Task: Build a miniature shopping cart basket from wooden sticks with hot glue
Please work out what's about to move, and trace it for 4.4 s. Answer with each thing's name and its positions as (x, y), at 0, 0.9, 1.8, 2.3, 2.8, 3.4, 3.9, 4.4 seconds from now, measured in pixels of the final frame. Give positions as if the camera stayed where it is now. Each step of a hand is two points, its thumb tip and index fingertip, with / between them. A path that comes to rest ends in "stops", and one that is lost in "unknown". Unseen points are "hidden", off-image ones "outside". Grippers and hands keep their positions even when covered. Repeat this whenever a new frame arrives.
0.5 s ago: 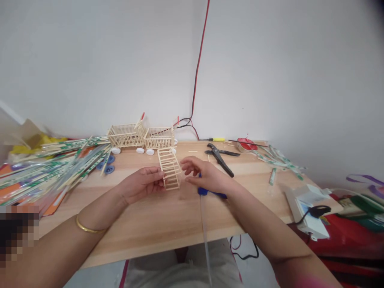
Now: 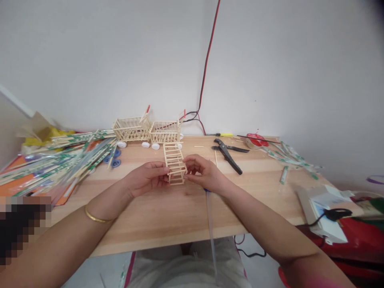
left hand: (170, 171)/(172, 172) (169, 173)/(173, 173) (168, 172)/(172, 174) (167, 172)/(169, 175) (163, 185)/(170, 179) (167, 185)/(169, 182) (167, 183)/(170, 180) (163, 179)/(167, 172)

